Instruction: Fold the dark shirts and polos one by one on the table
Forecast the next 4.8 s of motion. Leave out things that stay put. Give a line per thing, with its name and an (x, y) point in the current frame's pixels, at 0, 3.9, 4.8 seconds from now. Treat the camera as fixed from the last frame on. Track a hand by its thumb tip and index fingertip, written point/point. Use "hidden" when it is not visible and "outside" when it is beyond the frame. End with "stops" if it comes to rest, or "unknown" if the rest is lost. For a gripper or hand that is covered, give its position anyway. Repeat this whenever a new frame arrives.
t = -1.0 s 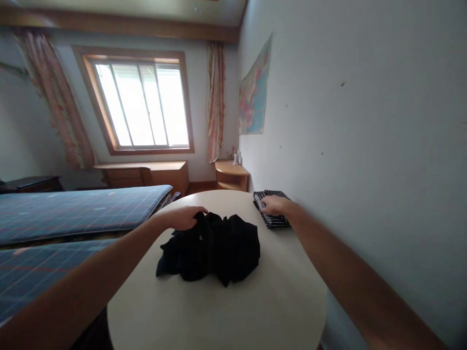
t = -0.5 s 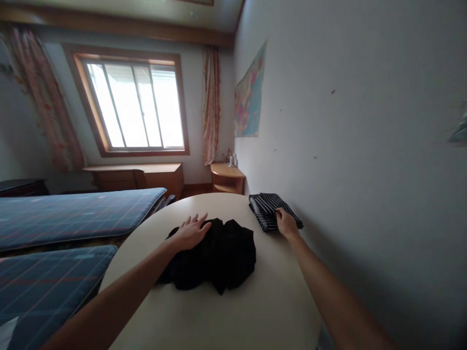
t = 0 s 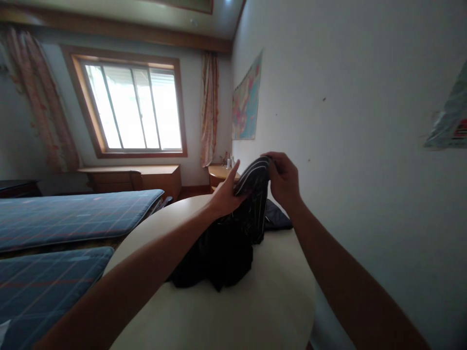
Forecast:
dark shirt with white stripes: (250, 199) (191, 253) (191, 253)
dark gray polo with white trim: (277, 216) (259, 208) (266, 260)

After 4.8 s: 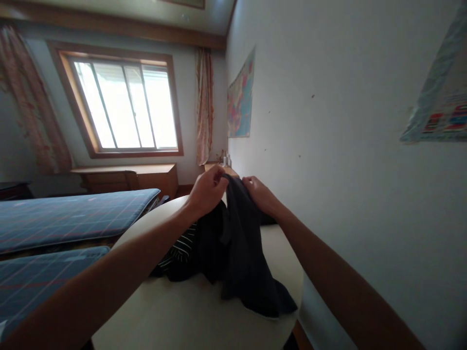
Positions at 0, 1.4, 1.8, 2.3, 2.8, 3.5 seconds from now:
dark gray polo with white trim: (248, 248) (192, 194) (211, 211) (216, 227) (216, 227) hidden
black shirt with white neck label: (268, 219) (268, 219) (268, 219) (253, 204) (262, 200) (222, 227)
left hand: (225, 179)/(227, 180) (199, 196)/(196, 194) (213, 227)/(213, 210) (218, 247)/(219, 232) unknown
right hand: (241, 178)/(241, 183) (244, 190)/(243, 187) (256, 217)/(259, 212) (276, 199)/(276, 197) (270, 146)/(267, 140) (253, 231)/(254, 232)

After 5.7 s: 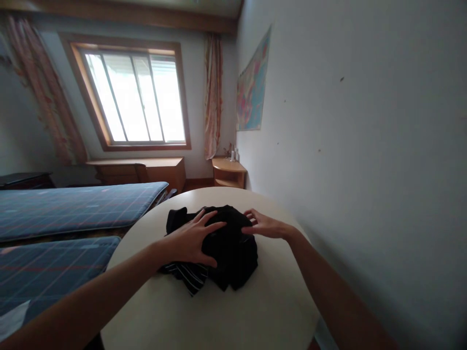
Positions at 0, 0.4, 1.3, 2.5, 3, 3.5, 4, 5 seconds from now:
dark shirt with white stripes: (190, 275) (182, 258) (167, 205) (162, 204) stops
black shirt with white neck label: (223, 231) (213, 231) (175, 192) (169, 193) (169, 193) (169, 193) (169, 193) (180, 188)
bunch of dark clothes: (230, 270) (172, 256) (147, 218) (142, 224) stops
left hand: (213, 268)/(225, 224) (209, 259)/(220, 227) (187, 200)/(175, 186) (222, 236)/(224, 227) (223, 236)/(224, 226) (223, 237)/(224, 226) (201, 206)/(199, 196) (190, 182)/(194, 177)

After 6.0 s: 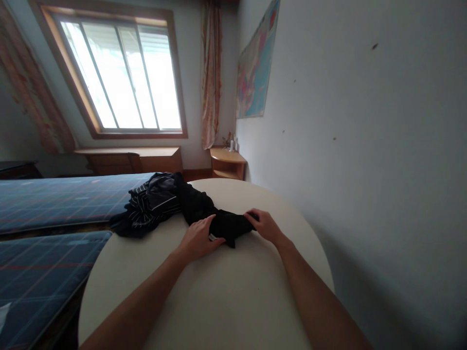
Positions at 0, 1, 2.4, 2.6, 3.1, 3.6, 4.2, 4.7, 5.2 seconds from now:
black shirt with white neck label: (219, 220) (229, 243) (225, 239) (223, 240) (222, 240) (219, 231) (220, 232) (222, 222) (225, 222)
left hand: (221, 239)/(215, 215) (216, 227)/(215, 224) (214, 236)/(214, 221) (204, 220)/(207, 216) (211, 227)/(203, 209) (185, 212)/(192, 210) (214, 234)/(217, 223) (200, 214)/(202, 210) (212, 231)/(217, 226)
right hand: (246, 214)/(244, 217) (239, 225)/(230, 224) (258, 204)/(258, 199) (255, 213)/(252, 203) (253, 218)/(260, 200) (260, 217)/(261, 204) (239, 250)/(240, 242) (263, 214)/(258, 211) (249, 221)/(244, 221)

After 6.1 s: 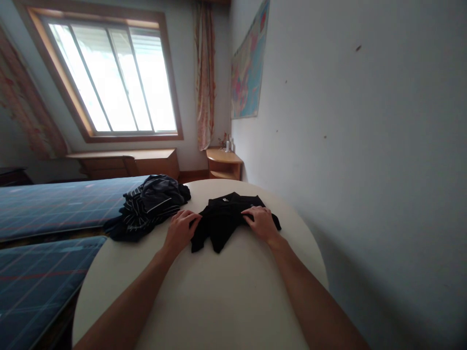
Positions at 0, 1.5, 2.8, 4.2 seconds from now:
black shirt with white neck label: (225, 220) (226, 220) (229, 233) (225, 253)
left hand: (198, 218)/(202, 216) (196, 219)/(198, 213) (195, 229)/(200, 227) (218, 258)/(224, 244)
right hand: (245, 215)/(241, 213) (259, 206)/(257, 203) (255, 205)/(255, 219) (241, 251)/(237, 250)

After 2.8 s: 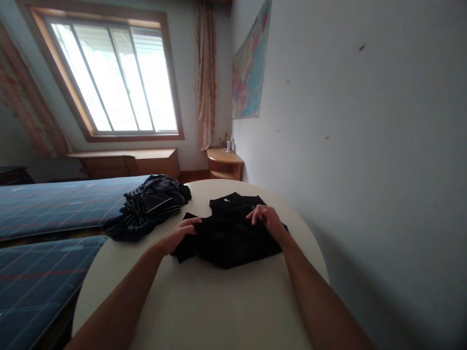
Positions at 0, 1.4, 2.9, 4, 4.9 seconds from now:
black shirt with white neck label: (230, 233) (226, 254) (220, 213) (231, 233) (226, 234)
left hand: (196, 230)/(200, 228) (219, 259)/(225, 245) (222, 243)/(225, 236) (216, 261)/(220, 241) (195, 238)/(196, 229)
right hand: (256, 206)/(256, 220) (242, 253)/(238, 251) (252, 204)/(248, 202) (264, 216)/(260, 209) (237, 235)/(240, 222)

